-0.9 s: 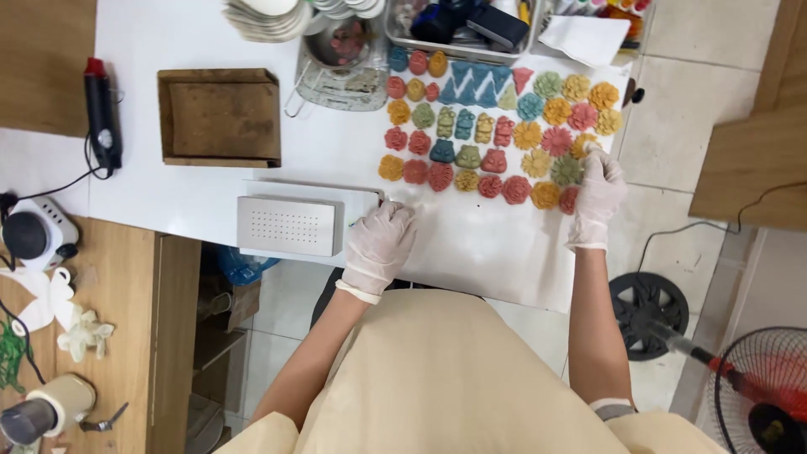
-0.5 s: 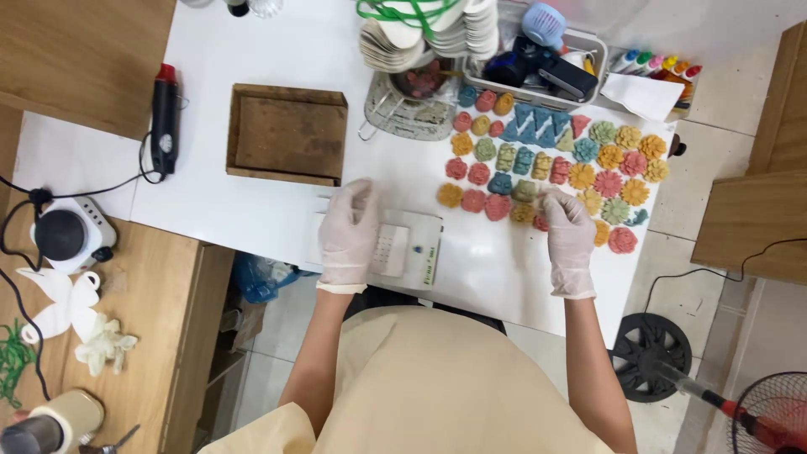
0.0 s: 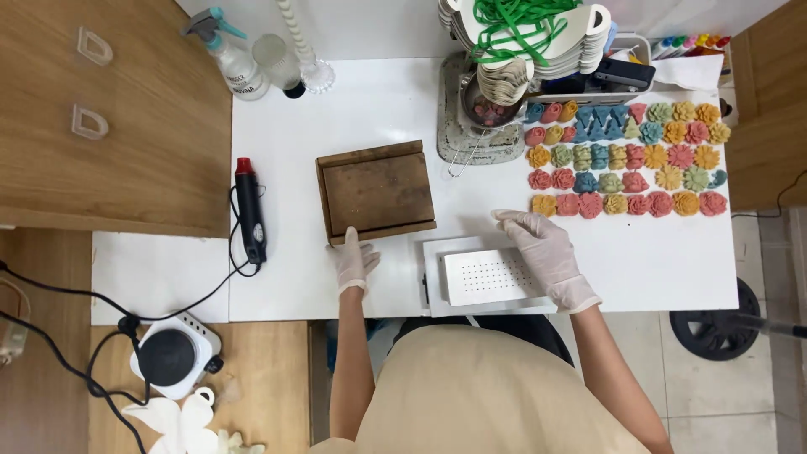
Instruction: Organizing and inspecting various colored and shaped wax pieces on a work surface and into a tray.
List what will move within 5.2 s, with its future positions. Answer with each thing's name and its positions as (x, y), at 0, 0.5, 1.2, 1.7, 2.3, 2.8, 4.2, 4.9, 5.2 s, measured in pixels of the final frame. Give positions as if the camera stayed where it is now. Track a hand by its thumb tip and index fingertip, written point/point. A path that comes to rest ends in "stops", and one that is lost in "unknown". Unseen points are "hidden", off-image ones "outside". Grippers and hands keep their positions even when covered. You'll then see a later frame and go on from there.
shallow brown wooden tray: (375, 192) (366, 102) (379, 85) stops
white perforated box on flat grey base: (489, 275) (489, 275) (489, 275) (489, 275) (476, 262) (480, 263) (467, 271) stops
stack of white cutouts with green ribbons: (520, 35) (520, 35) (520, 35) (520, 35) (520, 35) (520, 35) (520, 35) (488, 19) (488, 20)
left hand: (349, 228)/(366, 242) (333, 136)/(309, 144) (350, 115)/(330, 132) (364, 193)/(370, 197) (421, 250)/(415, 254) (431, 245)/(424, 254) (436, 242)/(432, 205) (478, 82)/(476, 72) (476, 88)/(469, 56)
right hand: (509, 225)/(500, 217) (546, 241)/(541, 233) (524, 236)/(521, 230) (554, 246)/(563, 239) (540, 234)/(541, 240) (542, 235)/(533, 243) (504, 185)/(499, 172) (520, 223)/(517, 212) (534, 225)/(529, 214)

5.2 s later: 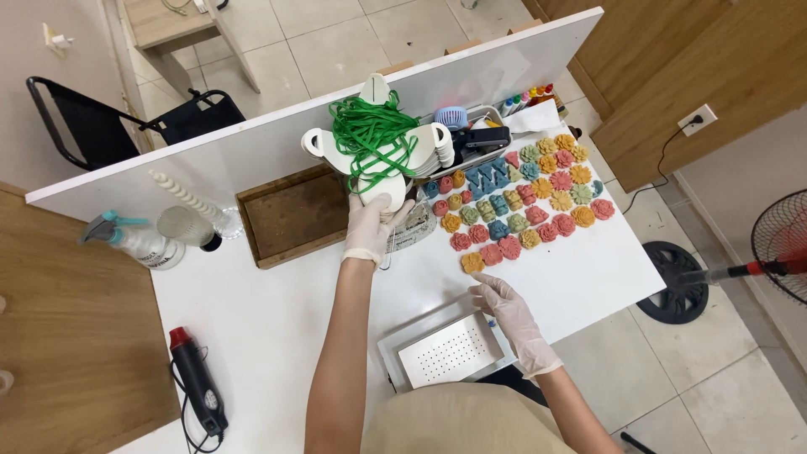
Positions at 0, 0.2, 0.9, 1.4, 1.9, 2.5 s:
stack of white cutouts with green ribbons: (376, 141) (362, 146) (272, 314) (270, 324) stops
small steel pot with wax pieces: (397, 187) (397, 187) (397, 187) (394, 187) (416, 195) (425, 163)
left hand: (387, 200)/(371, 175) (378, 208)/(364, 180) (298, 358)/(275, 339) (287, 359)/(276, 364) (265, 370)/(222, 388) (348, 257)/(351, 243)
right hand: (483, 288)/(475, 278) (490, 285)/(481, 275) (408, 269)/(409, 254) (383, 227)/(376, 231) (438, 233)/(425, 234) (486, 178)/(490, 199)

